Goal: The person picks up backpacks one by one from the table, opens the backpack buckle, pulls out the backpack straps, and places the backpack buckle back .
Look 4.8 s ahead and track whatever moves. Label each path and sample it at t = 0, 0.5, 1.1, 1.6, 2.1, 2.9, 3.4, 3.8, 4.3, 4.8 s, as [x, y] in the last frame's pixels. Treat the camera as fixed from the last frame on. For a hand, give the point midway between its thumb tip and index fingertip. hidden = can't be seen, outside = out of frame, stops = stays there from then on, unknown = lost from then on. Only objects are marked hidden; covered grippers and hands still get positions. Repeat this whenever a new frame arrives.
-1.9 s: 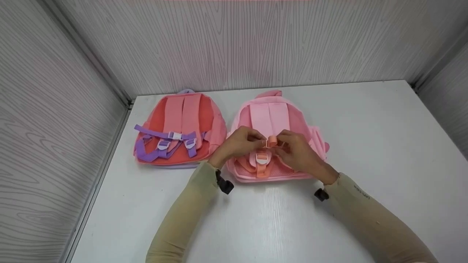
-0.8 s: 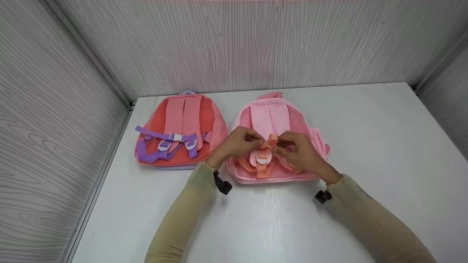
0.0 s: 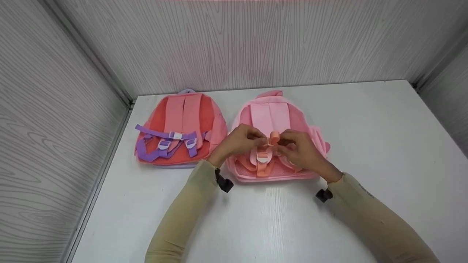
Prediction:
right hand: [270, 143] [270, 142] [270, 143] [269, 143] [269, 143] [270, 141] [267, 134] [264, 134] [268, 134] [268, 134]

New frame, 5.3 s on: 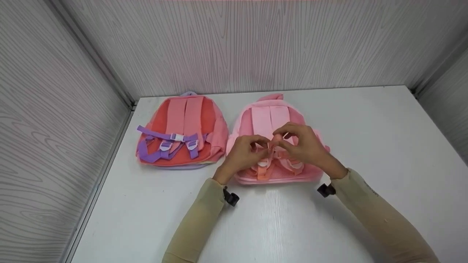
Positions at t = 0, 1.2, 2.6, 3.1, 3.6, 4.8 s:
orange backpack chest strap with buckle: [276, 140] [278, 139] [288, 136] [290, 138] [291, 138] [295, 144]
right hand: [270, 137] [277, 134] [287, 133] [294, 130] [303, 132] [312, 139]

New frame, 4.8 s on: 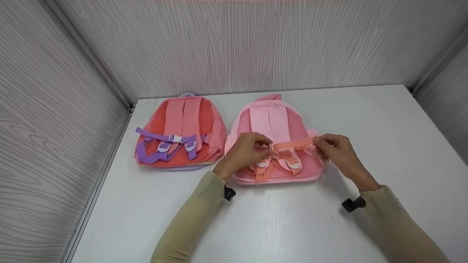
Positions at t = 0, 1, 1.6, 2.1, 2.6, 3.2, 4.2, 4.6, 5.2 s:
left hand: [270, 145] [276, 144] [278, 144] [281, 143] [283, 143] [288, 143] [294, 142] [298, 141] [302, 139]

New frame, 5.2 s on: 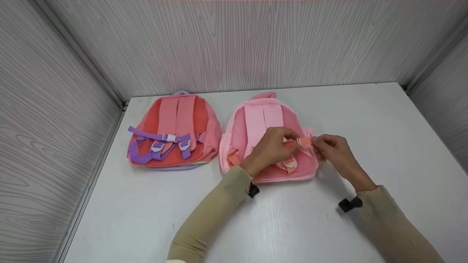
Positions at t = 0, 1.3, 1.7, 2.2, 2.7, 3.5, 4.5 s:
left hand: [297, 138] [304, 138] [306, 139] [305, 140] [302, 142] [278, 142] [231, 147]
right hand: [308, 139] [310, 140] [310, 141] [310, 142] [310, 143] [313, 141] [313, 149]

